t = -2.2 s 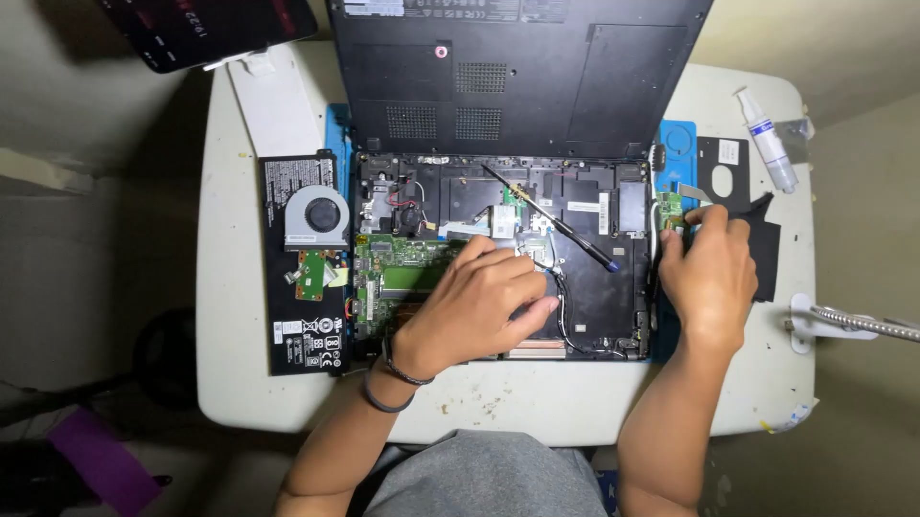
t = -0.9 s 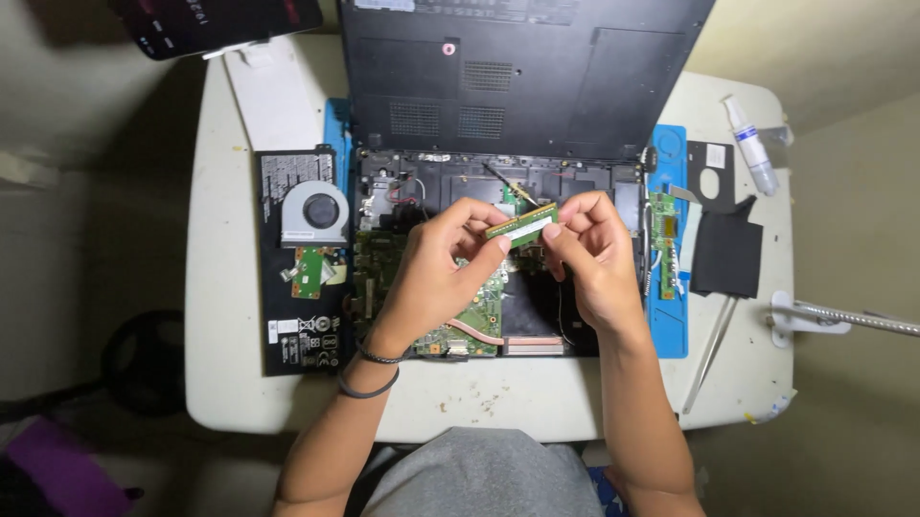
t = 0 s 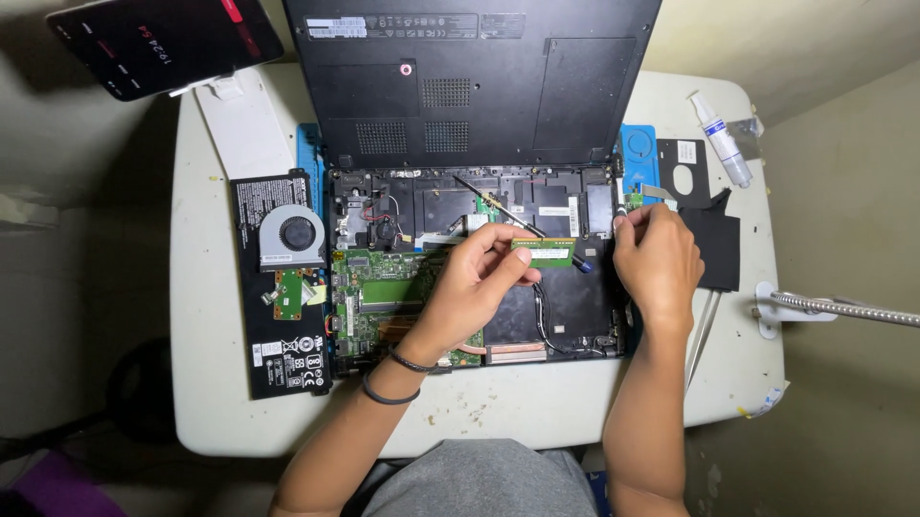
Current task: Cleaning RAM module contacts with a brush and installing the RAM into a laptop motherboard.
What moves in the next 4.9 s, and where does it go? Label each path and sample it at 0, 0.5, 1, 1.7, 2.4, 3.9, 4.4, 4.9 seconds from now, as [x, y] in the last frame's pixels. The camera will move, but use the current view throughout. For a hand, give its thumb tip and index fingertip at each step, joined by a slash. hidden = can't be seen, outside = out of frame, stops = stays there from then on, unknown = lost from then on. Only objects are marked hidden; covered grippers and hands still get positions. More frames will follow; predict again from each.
green RAM module: [543, 253] [489, 225] [472, 230] [493, 238] [494, 230] [485, 238] [493, 241] [482, 235]
white and black toothbrush: [626, 222] [619, 201] [528, 223] [529, 223] [536, 225] [562, 222] [546, 228] [558, 216]
left hand: [526, 250]/[534, 235] [469, 229]/[478, 218] [449, 230]/[446, 204] [467, 236]/[462, 216] [465, 234]/[461, 215] [464, 240]/[459, 223] [471, 242]/[463, 222] [459, 239]/[454, 216]
right hand: [623, 222]/[631, 230] [625, 207]/[623, 202] [543, 224]/[535, 211] [544, 217]/[535, 229] [544, 223]/[547, 223] [568, 222]/[570, 220] [555, 222]/[560, 226] [569, 206]/[573, 211]

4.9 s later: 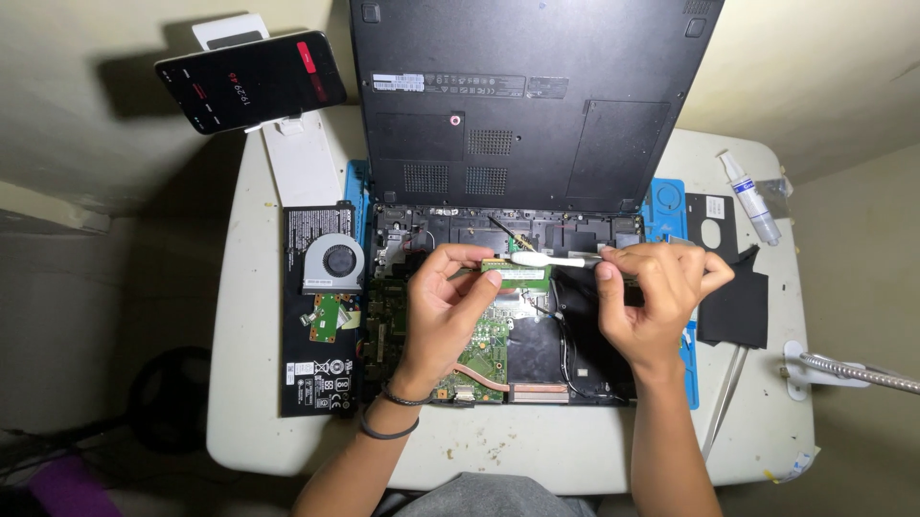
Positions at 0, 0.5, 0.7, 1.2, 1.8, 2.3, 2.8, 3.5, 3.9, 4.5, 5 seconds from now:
green RAM module: [516, 274] [519, 280] [520, 282] [524, 287] [519, 284] [523, 292] [515, 281] [519, 285] [520, 289] [515, 283] [522, 290]
white and black toothbrush: [591, 263] [578, 268] [586, 269] [600, 275] [604, 272] [592, 277] [614, 272] [604, 271] [592, 279] [612, 273] [580, 277]
left hand: [494, 276]/[490, 254] [495, 278]/[487, 262] [500, 282]/[492, 267] [504, 286]/[487, 263] [498, 280]/[480, 270] [503, 284]/[481, 278] [493, 278]/[472, 275] [498, 282]/[475, 278] [500, 286]/[474, 283] [492, 282]/[464, 283] [502, 286]/[471, 288]
right hand: [601, 253]/[604, 258] [584, 264]/[593, 271] [590, 265]/[603, 277] [605, 267]/[622, 286] [610, 258]/[623, 286] [598, 261]/[611, 289] [625, 258]/[632, 285] [614, 261]/[620, 285] [601, 269]/[611, 293] [629, 260]/[630, 287] [591, 265]/[601, 291]

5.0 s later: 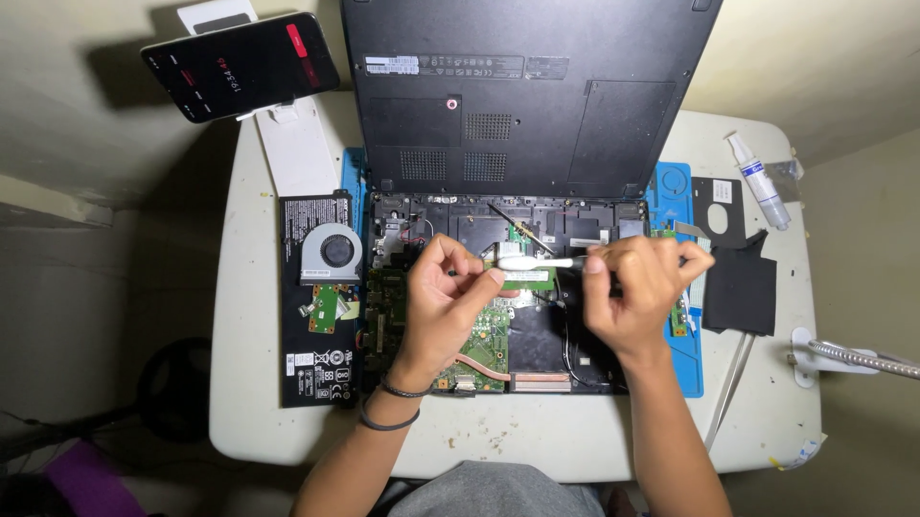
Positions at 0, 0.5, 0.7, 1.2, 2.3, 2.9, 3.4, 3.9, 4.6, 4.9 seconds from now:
green RAM module: [519, 277] [503, 260] [506, 258] [526, 291] [505, 265] [505, 271] stops
white and black toothbrush: [578, 263] [623, 244] [583, 258] [576, 285] [551, 261] [555, 261] [576, 258] [578, 260] stops
left hand: [499, 273]/[466, 275] [480, 261]/[450, 266] [491, 266]/[463, 268] [522, 285]/[527, 257] [504, 268]/[475, 257] [511, 272]/[478, 267] stops
right hand: [589, 250]/[600, 277] [640, 235]/[639, 255] [561, 269]/[567, 237] [543, 275]/[545, 273] [556, 257]/[563, 260] [561, 260]/[570, 263] [582, 254]/[591, 262] [581, 257]/[596, 268] [591, 262]/[601, 273] [589, 261]/[597, 270]

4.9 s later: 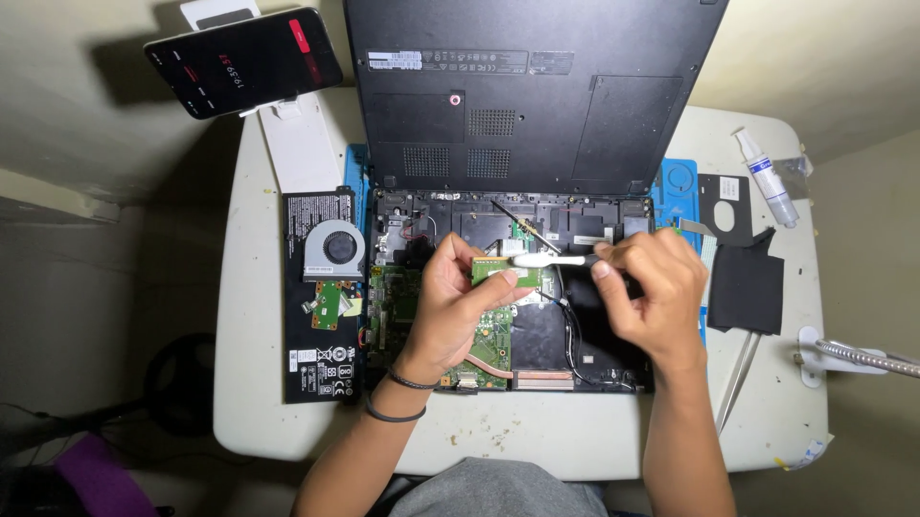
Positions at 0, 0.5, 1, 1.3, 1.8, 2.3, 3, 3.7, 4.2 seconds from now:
green RAM module: [506, 273] [499, 268] [511, 257] [517, 268] [519, 282] [505, 273] [494, 262] [487, 256] [503, 267]
white and black toothbrush: [591, 260] [597, 257] [587, 253] [583, 251] [583, 256] [572, 261] [559, 281] [579, 265] [569, 256]
left hand: [515, 275]/[482, 269] [506, 271]/[475, 261] [519, 277]/[508, 226] [515, 274]/[526, 230] [507, 274]/[546, 290] [488, 263]/[538, 252] [464, 240]/[533, 231] [474, 242]/[516, 239] [486, 254]/[527, 253]
right hand: [595, 260]/[604, 269] [602, 255]/[612, 268] [592, 253]/[603, 266] [588, 254]/[595, 264] [589, 258]/[595, 266] [577, 263]/[585, 266] [564, 282]/[574, 283] [587, 268]/[590, 262] [578, 257]/[583, 259]

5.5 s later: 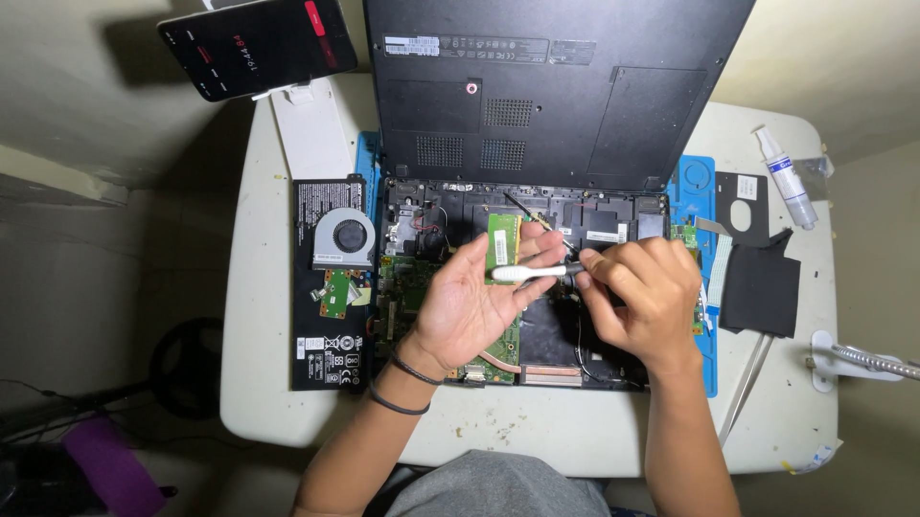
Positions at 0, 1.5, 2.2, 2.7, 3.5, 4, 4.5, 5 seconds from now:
green RAM module: [503, 250] [510, 258] [518, 264] [519, 268] [510, 256] stops
white and black toothbrush: [572, 269] [596, 246] [601, 246] [587, 248] [562, 270] [587, 244] [588, 244] [576, 248]
left hand: [485, 233]/[538, 226] [509, 268]/[530, 220] [513, 272]/[538, 224] [515, 273]/[543, 228] [480, 236]/[529, 212] [480, 234]/[536, 217] [484, 232]/[527, 210] [489, 233]/[523, 205]
right hand: [580, 269]/[587, 264] [605, 247]/[612, 252] [609, 246]/[616, 252] [595, 251]/[602, 259] [567, 270]/[572, 267] [598, 248]/[600, 243] [596, 247]/[604, 251] [581, 252]/[592, 261]

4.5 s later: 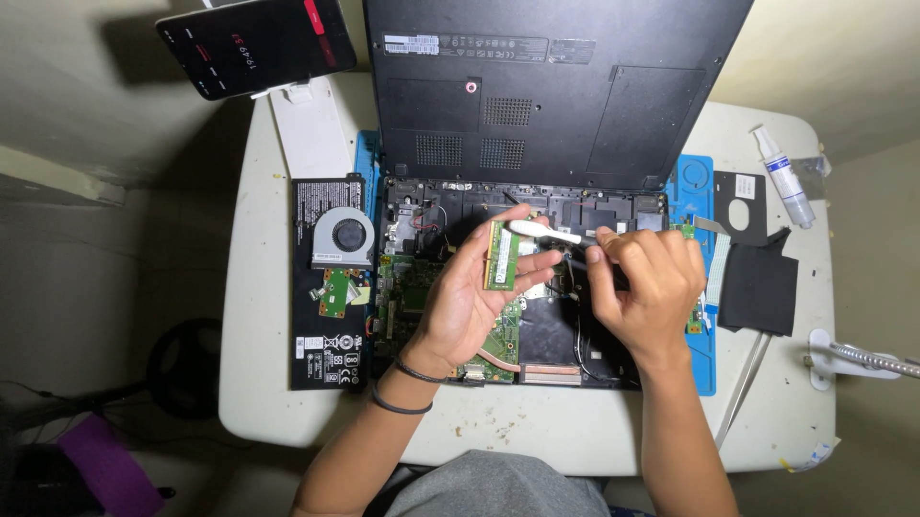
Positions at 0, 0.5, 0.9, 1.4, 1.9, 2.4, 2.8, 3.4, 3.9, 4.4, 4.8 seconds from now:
green RAM module: [502, 256] [504, 258] [506, 255] [501, 255] [501, 261] [496, 257] [494, 256] [423, 231] [501, 284] [490, 268] [443, 271]
white and black toothbrush: [586, 241] [575, 246] [565, 257] [571, 257] [567, 253] [574, 260] [552, 277] [580, 235] [567, 235] stops
left hand: [482, 230]/[525, 208] [487, 232]/[522, 203] [470, 227]/[528, 206] [477, 232]/[522, 210] [476, 231]/[525, 213] [480, 232]/[514, 213] [481, 231]/[513, 210] [410, 206]/[439, 174] [504, 268]/[511, 238] [467, 258]/[475, 269] [413, 257]/[423, 263]
right hand: [594, 245]/[602, 249] [580, 250]/[590, 259] [574, 261]/[578, 254] [580, 260]/[582, 253] [575, 256]/[580, 251] [579, 261]/[586, 260] [557, 280]/[563, 274] [587, 242]/[597, 240] [528, 272]/[515, 260] [510, 273]/[505, 264] [468, 272]/[470, 260]

